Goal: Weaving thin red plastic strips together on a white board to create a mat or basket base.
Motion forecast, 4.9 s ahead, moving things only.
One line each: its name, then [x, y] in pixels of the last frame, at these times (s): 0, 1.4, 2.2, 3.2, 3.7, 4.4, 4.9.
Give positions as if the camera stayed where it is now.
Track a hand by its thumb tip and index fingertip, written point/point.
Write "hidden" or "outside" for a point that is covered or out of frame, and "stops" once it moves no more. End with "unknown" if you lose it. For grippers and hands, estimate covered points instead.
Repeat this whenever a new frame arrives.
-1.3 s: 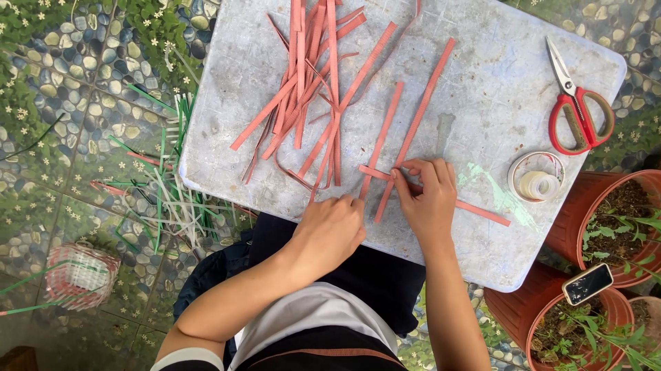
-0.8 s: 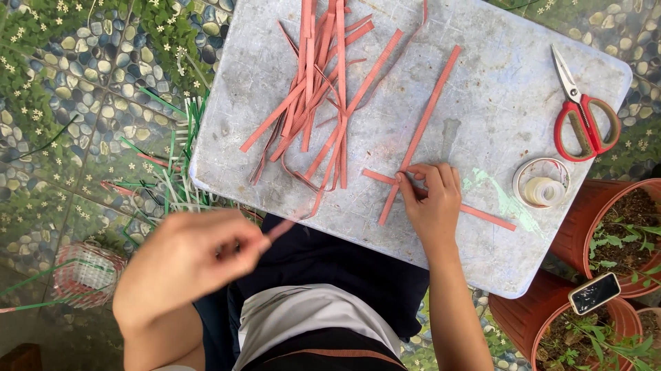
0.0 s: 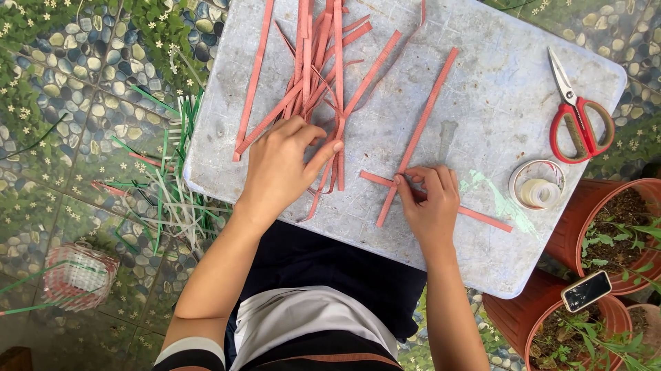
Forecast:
red plastic strip: [340, 95] [340, 95] [405, 142] [413, 133] [404, 128] [416, 129] [422, 128]
red plastic strip: [349, 109] [349, 119] [345, 126] stops
left hand: [336, 146]/[321, 142] [350, 138]/[333, 128] [382, 176]/[376, 186] [386, 185]/[379, 177] [352, 166]/[349, 164] [366, 192]/[387, 164] [377, 204]/[394, 169]
right hand: [397, 174]/[408, 175] [412, 177]/[409, 183] [406, 181]/[406, 178] [402, 189]/[403, 185] [404, 191]/[405, 187] [403, 193]/[402, 186] [395, 193]/[398, 179]

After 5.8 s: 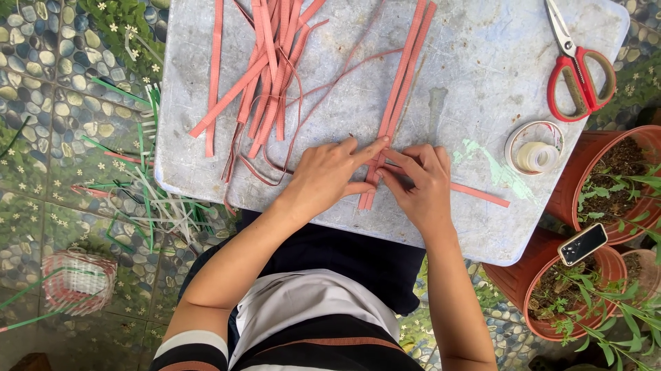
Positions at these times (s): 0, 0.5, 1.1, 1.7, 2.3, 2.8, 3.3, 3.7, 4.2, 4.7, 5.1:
red plastic strip: [393, 101] [391, 102] [382, 101] [377, 109] stops
red plastic strip: [318, 101] [318, 101] [318, 101] [297, 90] [463, 54] [409, 124] [401, 129] [405, 131] [407, 171] [416, 135] [308, 102]
left hand: [368, 191]/[385, 139] [369, 191]/[384, 131] [370, 193]/[385, 140] [366, 184]/[385, 135] [373, 189]/[387, 136] [370, 192]/[386, 140] [369, 194]/[386, 139] [369, 192]/[385, 138] [370, 190]/[386, 138] [368, 188]/[382, 136] [366, 182]/[349, 169]
right hand: [380, 169]/[383, 152] [379, 170]/[383, 154] [377, 171]/[381, 155] [341, 63]/[335, 61] [484, 99]/[491, 99] [403, 163]/[397, 180] [388, 173]/[392, 189] [387, 173]/[391, 190] [399, 211]/[403, 221] [398, 187]/[400, 193] [340, 119]/[329, 111]

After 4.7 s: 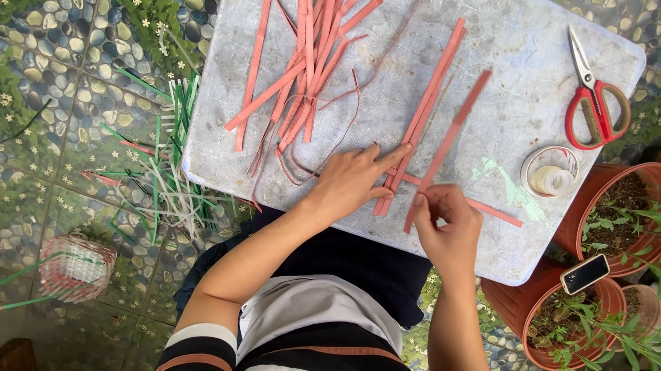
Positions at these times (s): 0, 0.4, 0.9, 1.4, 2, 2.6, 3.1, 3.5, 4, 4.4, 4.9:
red plastic strip: [444, 147] [337, 101] stops
red plastic strip: [383, 62] [383, 62] [389, 62] [496, 97] [429, 157] [430, 133] [428, 131] [429, 131] [426, 132] [443, 129] [397, 72]
left hand: [387, 196]/[406, 146] [384, 190]/[368, 175] [388, 193]/[398, 139] [396, 192]/[374, 114] [396, 198]/[412, 159] [397, 186]/[404, 168] [406, 201]/[405, 165] [404, 201]/[406, 167] [403, 202]/[405, 164] [411, 204]/[403, 165] [341, 191]/[329, 147]
right hand: [420, 196]/[422, 202] [375, 125]/[365, 117] [394, 63]/[396, 77] [487, 100]/[482, 109] [419, 186]/[417, 197] [415, 166]/[429, 155] [415, 163]/[421, 149] [416, 163]/[423, 147] [414, 156]/[429, 140] [432, 155]/[442, 141] [393, 104]/[395, 90]

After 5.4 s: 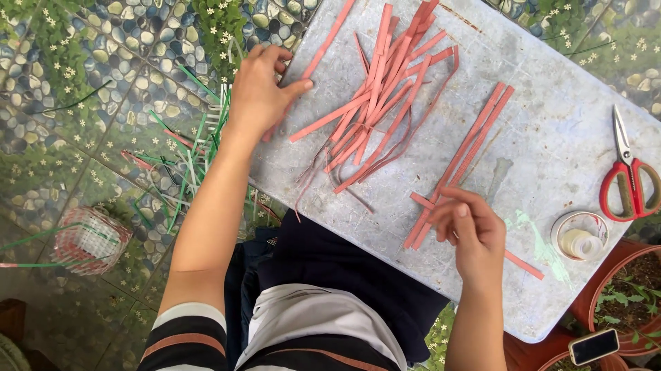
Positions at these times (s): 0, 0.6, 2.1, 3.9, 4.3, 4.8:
red plastic strip: [313, 64] [478, 212] [389, 124] hidden hidden hidden
red plastic strip: hidden hidden hidden [324, 22] [393, 177] [417, 207]
left hand: [306, 88]/[289, 61] [463, 248]/[454, 236] [323, 69]/[330, 63] outside [375, 123]/[387, 105] [419, 212]/[420, 224]
right hand: [459, 205]/[445, 192] [475, 217]/[464, 218] [416, 143]/[429, 113] [413, 145]/[444, 117] [410, 182]/[408, 142] [433, 235]/[422, 229]

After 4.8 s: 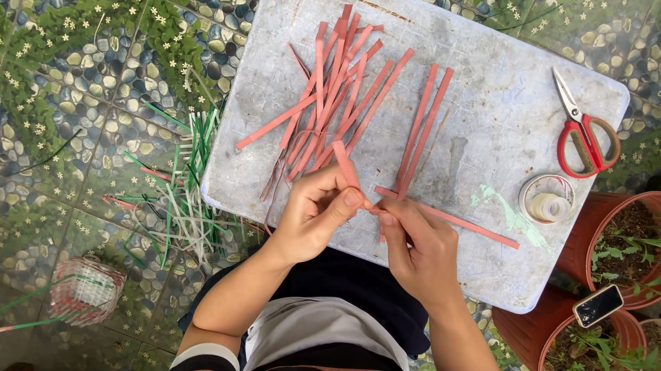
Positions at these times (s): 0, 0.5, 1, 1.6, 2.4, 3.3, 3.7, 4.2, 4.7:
red plastic strip: [356, 191] [395, 227] [450, 182] [430, 155] [426, 161] [427, 163] [438, 164] [423, 178] [364, 107]
left hand: [359, 195]/[365, 206] [391, 234]/[388, 244] [407, 196]/[416, 178] [396, 202]/[409, 184] [395, 209]/[416, 178] [391, 209]/[410, 178] [396, 209]/[410, 179] [394, 208]/[394, 166] [215, 139]/[225, 125]
right hand: [384, 216]/[374, 211] [403, 254]/[398, 248] [444, 187]/[459, 170] [416, 179]/[424, 165] [399, 214]/[419, 169] [408, 200]/[435, 154] [453, 119]/[454, 117] [441, 104]/[430, 135] [363, 66]/[381, 37]

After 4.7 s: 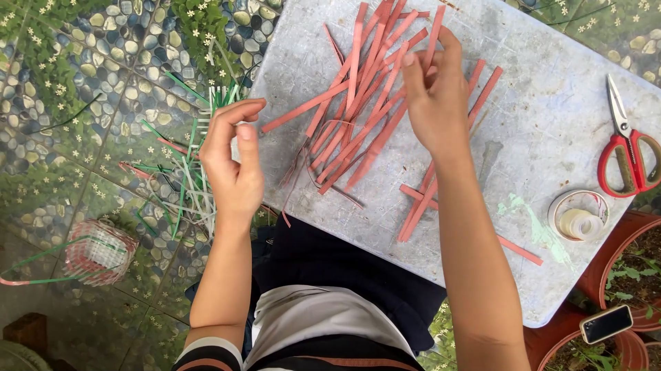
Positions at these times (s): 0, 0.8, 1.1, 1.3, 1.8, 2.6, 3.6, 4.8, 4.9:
red plastic strip: hidden [345, 118] [337, 110] [323, 96] [351, 155] [466, 190] [504, 227] [469, 177] [461, 174]
left hand: [252, 125]/[262, 110] [332, 135]/[321, 138] [319, 132]/[316, 139] [301, 132]/[301, 148] [278, 193]/[282, 211] [382, 220]/[389, 221] [407, 254]/[407, 255] [279, 200]/[270, 192] [285, 202]/[273, 191]
right hand: [413, 62]/[437, 32] [362, 157]/[387, 128] [360, 161]/[387, 125] [358, 161]/[385, 124] [404, 169]/[364, 151] [495, 187]/[493, 167] [560, 238]/[534, 220] [459, 199]/[467, 185] [454, 195]/[463, 182]

